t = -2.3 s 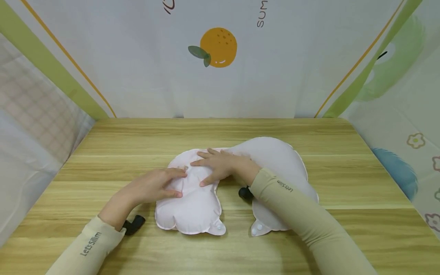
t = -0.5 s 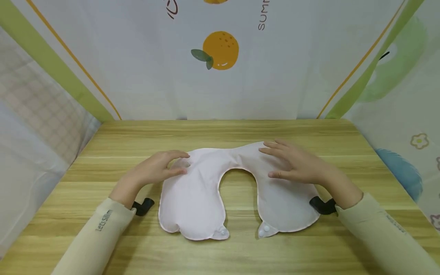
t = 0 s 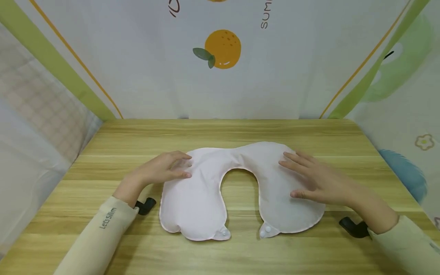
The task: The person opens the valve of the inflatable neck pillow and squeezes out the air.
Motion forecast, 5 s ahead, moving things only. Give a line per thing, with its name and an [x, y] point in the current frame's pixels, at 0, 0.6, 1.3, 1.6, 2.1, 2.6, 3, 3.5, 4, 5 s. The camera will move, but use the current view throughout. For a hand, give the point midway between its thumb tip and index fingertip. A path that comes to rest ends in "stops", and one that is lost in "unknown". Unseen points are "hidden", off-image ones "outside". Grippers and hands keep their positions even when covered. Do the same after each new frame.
right hand: [281, 179] [276, 186] [271, 191] unknown

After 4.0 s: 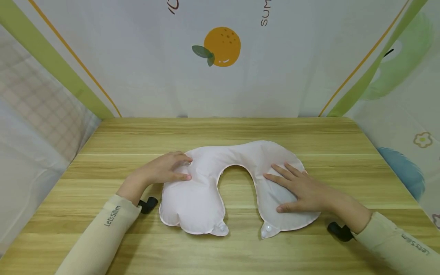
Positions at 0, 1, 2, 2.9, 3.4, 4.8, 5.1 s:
right hand: [267, 192] [266, 193] [265, 199] stops

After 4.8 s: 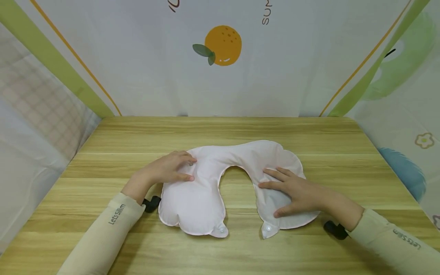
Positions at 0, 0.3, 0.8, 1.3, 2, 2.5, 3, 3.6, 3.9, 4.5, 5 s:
right hand: [262, 201] [264, 201] [262, 193] [257, 164] unknown

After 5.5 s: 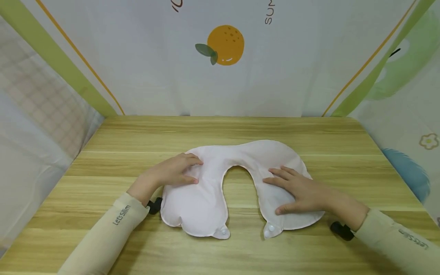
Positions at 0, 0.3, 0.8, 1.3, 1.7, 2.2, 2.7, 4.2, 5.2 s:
left hand: [196, 172] [196, 173] [196, 173] [196, 173] [196, 173] [205, 168] [212, 162] [269, 177] [263, 180]
right hand: [266, 196] [266, 196] [265, 197] [265, 198] [266, 197] [279, 179] [288, 163] [278, 168] [279, 169]

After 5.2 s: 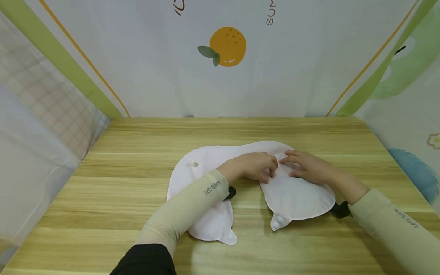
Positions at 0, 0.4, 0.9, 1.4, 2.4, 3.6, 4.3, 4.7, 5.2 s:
left hand: [266, 180] [263, 180] [259, 180] [260, 175] [261, 173] [254, 169] [250, 164] [261, 162] [264, 163]
right hand: [282, 169] [284, 169] [290, 169] [291, 169] [281, 170] [279, 167] [281, 164] [277, 166] [274, 169]

